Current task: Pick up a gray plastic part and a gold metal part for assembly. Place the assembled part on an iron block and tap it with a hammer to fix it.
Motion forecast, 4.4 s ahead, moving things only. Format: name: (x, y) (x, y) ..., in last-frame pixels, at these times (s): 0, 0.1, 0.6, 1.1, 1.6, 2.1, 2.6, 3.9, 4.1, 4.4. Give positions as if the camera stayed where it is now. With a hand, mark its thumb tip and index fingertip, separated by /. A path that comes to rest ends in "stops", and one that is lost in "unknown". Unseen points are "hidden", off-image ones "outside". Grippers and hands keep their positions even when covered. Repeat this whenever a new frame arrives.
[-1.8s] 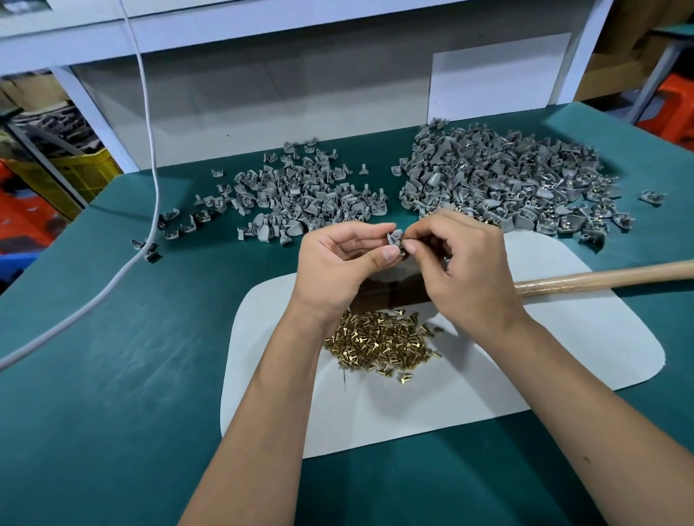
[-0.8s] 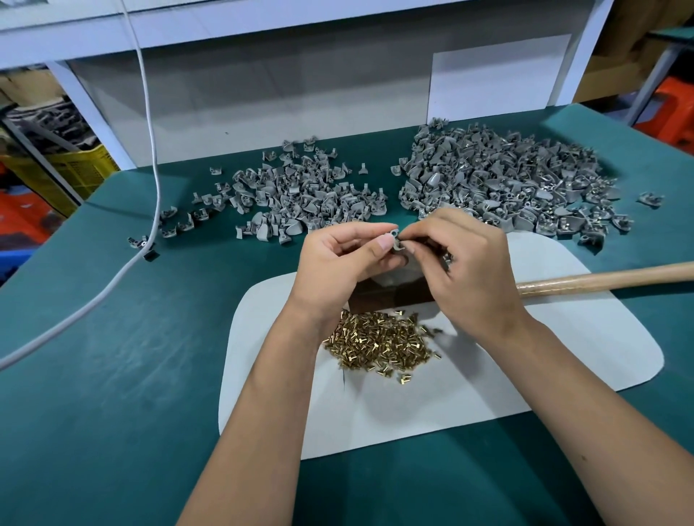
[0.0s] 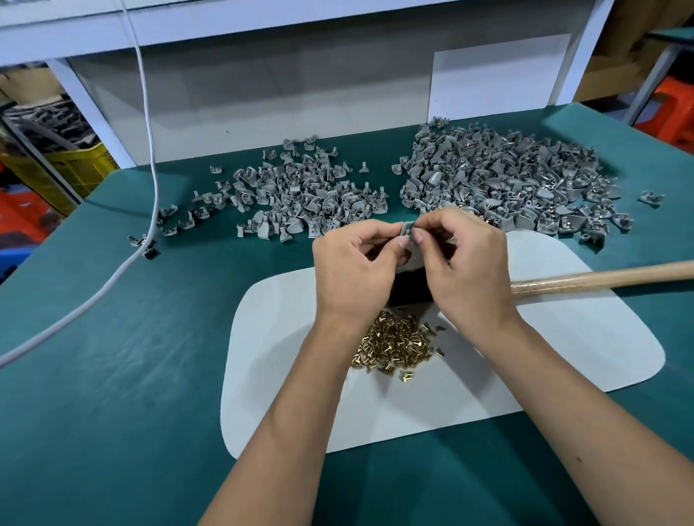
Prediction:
wooden-handled hammer: (564, 283) (564, 283) (564, 283) (564, 283) (491, 275) (434, 209) (438, 179) (423, 188) (415, 223) (417, 222)
gray plastic part: (407, 230) (407, 232) (409, 234) (383, 227) (399, 260) stops
left hand: (404, 242)/(406, 227) (403, 243)/(407, 229) (404, 247)/(407, 238) (386, 239)/(381, 209) (391, 263)/(391, 253) (390, 265)/(390, 262) stops
right hand: (421, 230)/(418, 229) (422, 232)/(416, 231) (422, 236)/(418, 237) (456, 261)/(457, 262) (507, 284)/(500, 278) (442, 212)/(459, 237) (443, 190)/(446, 204) (427, 198)/(436, 209) (419, 224)/(433, 236) (420, 224)/(434, 235)

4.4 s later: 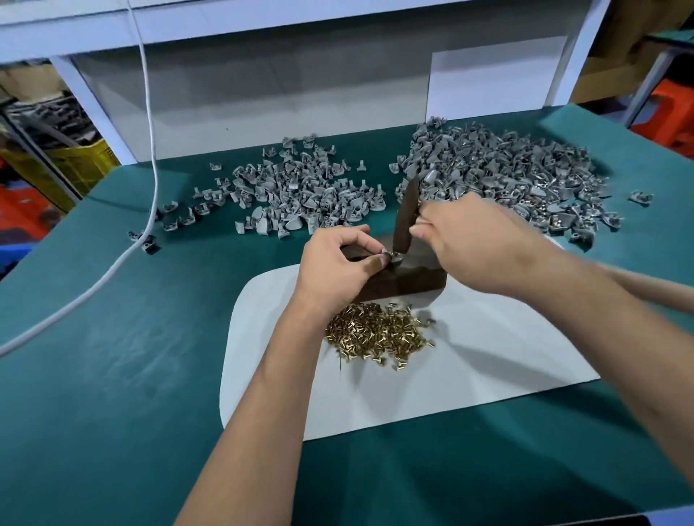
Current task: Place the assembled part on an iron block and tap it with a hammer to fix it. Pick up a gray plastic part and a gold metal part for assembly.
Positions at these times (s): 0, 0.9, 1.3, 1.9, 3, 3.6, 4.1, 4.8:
wooden-handled hammer: (409, 216) (478, 284) (548, 287) stops
gray plastic part: hidden hidden hidden hidden (317, 253) (325, 240) (321, 233) (366, 227)
left hand: (383, 261)/(382, 254) (381, 250)/(386, 252) (381, 251)/(385, 250) (299, 257)/(321, 224) (315, 257)/(311, 250) (333, 242)/(333, 232) (320, 234)/(326, 216) (369, 241)/(365, 218)
right hand: (414, 219)/(427, 230) (478, 297)/(481, 287) (391, 264)/(387, 236) (416, 222)/(453, 233) (315, 316)/(305, 315) (346, 287)/(340, 287) (378, 254)/(377, 245) (396, 237)/(387, 228)

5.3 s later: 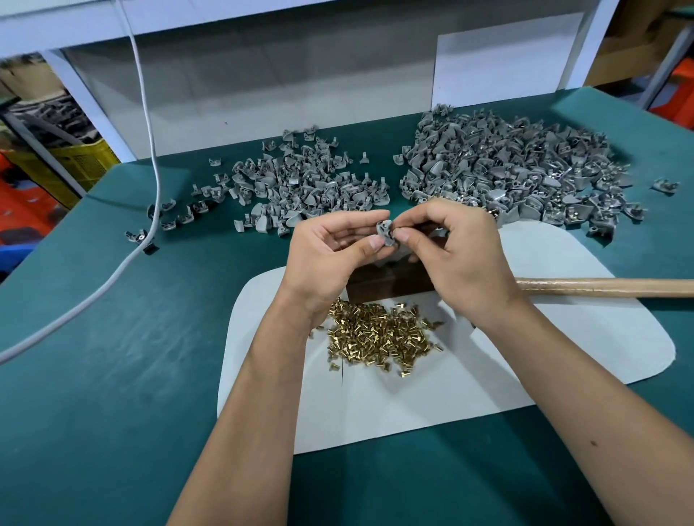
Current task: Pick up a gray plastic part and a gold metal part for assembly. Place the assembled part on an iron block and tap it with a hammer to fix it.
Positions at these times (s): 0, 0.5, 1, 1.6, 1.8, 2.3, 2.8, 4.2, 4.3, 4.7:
wooden-handled hammer: (569, 286) (569, 286) (569, 286) (569, 286) (569, 286) (569, 286) (569, 286) (409, 216) (412, 203) (419, 166)
gray plastic part: (385, 231) (387, 231) (392, 232) (390, 230) (398, 223) (401, 227) (397, 232) (393, 257) stops
left hand: (382, 247)/(383, 213) (384, 248)/(384, 218) (393, 249)/(392, 222) (377, 225)/(386, 214) (395, 243)/(389, 212) (400, 243)/(395, 226) (404, 251)/(399, 232) (384, 259)/(384, 255) (382, 257)/(383, 253) (379, 255)/(380, 253)
right hand: (401, 230)/(394, 222) (400, 230)/(397, 226) (408, 233)/(406, 232) (411, 225)/(408, 220) (414, 219)/(412, 218) (415, 224)/(412, 222) (411, 229)/(405, 228) (415, 220)/(429, 235) (424, 198)/(434, 214) (418, 186)/(427, 197)

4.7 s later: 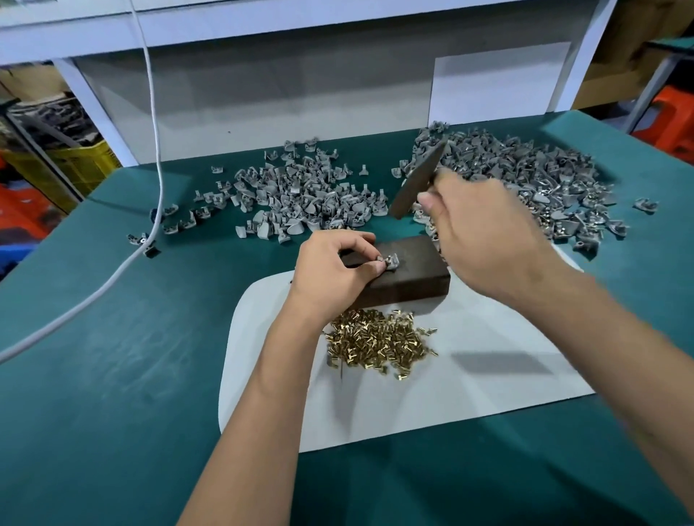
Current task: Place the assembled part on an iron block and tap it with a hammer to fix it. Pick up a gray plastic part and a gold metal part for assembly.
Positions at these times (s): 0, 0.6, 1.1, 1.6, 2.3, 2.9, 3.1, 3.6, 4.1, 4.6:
wooden-handled hammer: (420, 181) (416, 187) (399, 222) (428, 231) (553, 282) stops
gray plastic part: hidden hidden hidden hidden hidden hidden hidden hidden (275, 248) (328, 226)
left hand: (378, 264)/(379, 262) (379, 264)/(380, 260) (379, 265)/(380, 262) (373, 261)/(379, 262) (379, 260)/(383, 261) (314, 259)/(306, 254) (305, 262)/(297, 255) (287, 266)/(288, 268) (276, 249)/(281, 253) (343, 234)/(336, 216)
right hand: (417, 199)/(425, 210) (419, 202)/(429, 211) (408, 218)/(420, 225) (430, 242)/(441, 247) (402, 272)/(395, 248) (416, 229)/(450, 238) (424, 213)/(471, 229) (296, 301)/(296, 296) (304, 308)/(298, 317) (385, 247)/(380, 242)

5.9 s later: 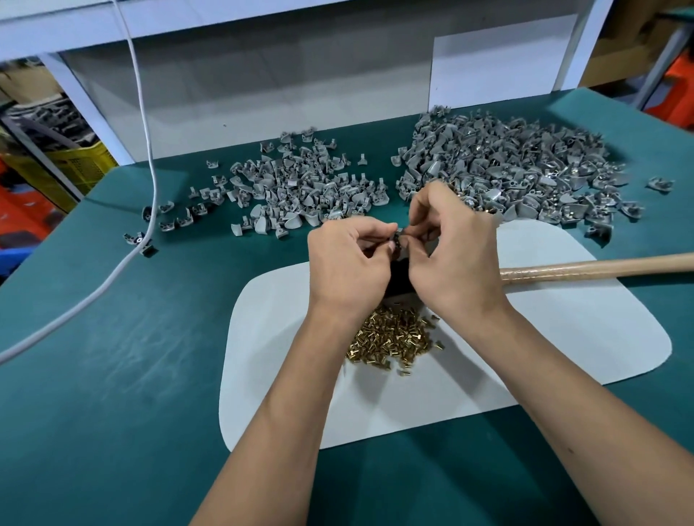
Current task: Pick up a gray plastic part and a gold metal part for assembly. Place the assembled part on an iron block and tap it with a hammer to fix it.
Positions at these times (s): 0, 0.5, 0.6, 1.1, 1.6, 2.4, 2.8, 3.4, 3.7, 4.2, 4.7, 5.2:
wooden-handled hammer: (558, 272) (558, 272) (558, 272) (558, 272) (558, 272) (558, 272) (491, 277) (425, 161) (414, 181) (399, 209) (395, 198) (408, 175)
gray plastic part: (396, 239) (389, 231) (389, 231) (391, 221) (387, 229) (393, 238) (394, 249) stops
left hand: (385, 247)/(394, 231) (393, 249)/(388, 224) (395, 249)/(388, 224) (394, 243)/(389, 212) (387, 249)/(384, 220) (398, 252)/(389, 238) (387, 256)/(384, 250) stops
right hand: (414, 239)/(414, 222) (403, 235)/(404, 220) (404, 233)/(400, 221) (405, 221)/(402, 216) (404, 228)/(400, 227) (415, 222)/(407, 220) (489, 291)/(492, 278) (433, 173)/(443, 197) (425, 186)/(439, 207) (405, 214)/(417, 226) (402, 200)/(415, 218) (416, 180)/(434, 201)

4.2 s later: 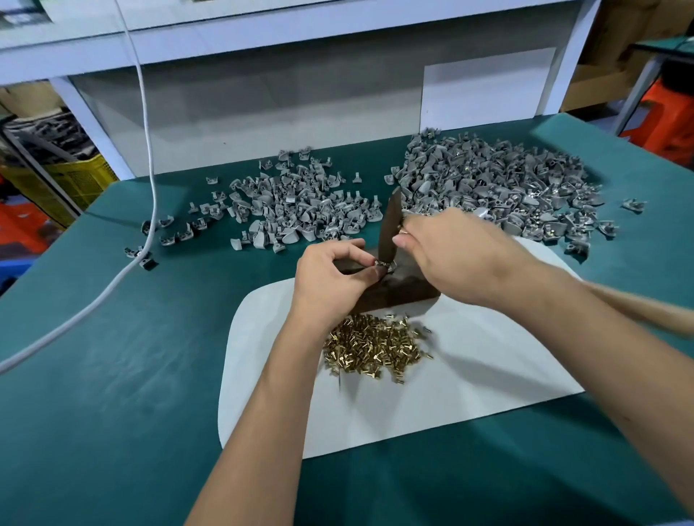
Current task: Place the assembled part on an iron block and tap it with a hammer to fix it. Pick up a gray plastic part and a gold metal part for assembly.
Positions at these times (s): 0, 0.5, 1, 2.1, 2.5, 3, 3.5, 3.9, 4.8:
wooden-handled hammer: (390, 229) (387, 220) (398, 200) (478, 293) stops
gray plastic part: (385, 267) (390, 263) (388, 264) (389, 260) (401, 236) hidden hidden hidden hidden
left hand: (383, 272)/(379, 266) (383, 269)/(379, 264) (382, 269)/(379, 266) (380, 260)/(385, 259) (349, 237)/(358, 245) (313, 272)/(343, 235) (313, 270)/(320, 247) (312, 266)/(323, 244) (373, 256)/(368, 218)
right hand: (397, 231)/(408, 242) (394, 219)/(407, 235) (407, 201)/(423, 220) (425, 257)/(423, 246) (392, 242)/(416, 252) (380, 238)/(419, 242) (294, 338)/(297, 319) (323, 330)/(309, 329) (396, 241)/(390, 231)

